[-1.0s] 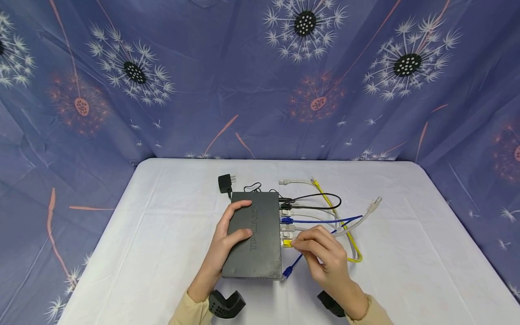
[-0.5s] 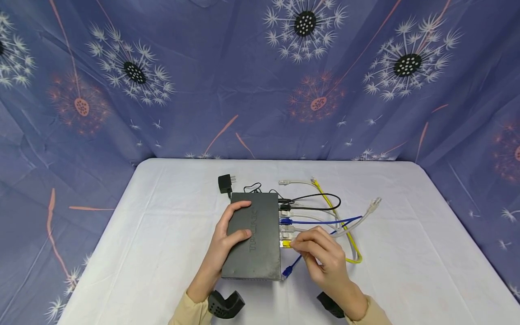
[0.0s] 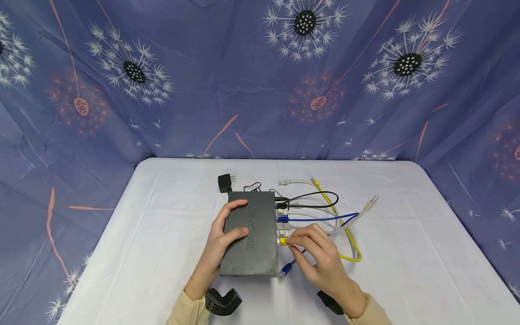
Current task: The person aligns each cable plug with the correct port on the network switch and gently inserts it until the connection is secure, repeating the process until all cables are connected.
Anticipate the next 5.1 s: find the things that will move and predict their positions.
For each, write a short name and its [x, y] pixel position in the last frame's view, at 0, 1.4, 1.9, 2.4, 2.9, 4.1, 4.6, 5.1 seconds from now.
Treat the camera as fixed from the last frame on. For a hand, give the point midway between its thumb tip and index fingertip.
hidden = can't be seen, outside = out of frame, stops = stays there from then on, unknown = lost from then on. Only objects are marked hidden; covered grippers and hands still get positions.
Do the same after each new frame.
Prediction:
dark gray network switch: [250, 233] [253, 239] [254, 239] [256, 243] [255, 249] [256, 261] stops
yellow ethernet cable: [353, 242] [358, 244] [360, 243] [362, 245] [363, 247] stops
left hand: [252, 216] [255, 222] [256, 224] [257, 227] [258, 234] [259, 246] stops
right hand: [294, 245] [310, 227] [308, 231] [308, 233] [306, 241] [300, 257] stops

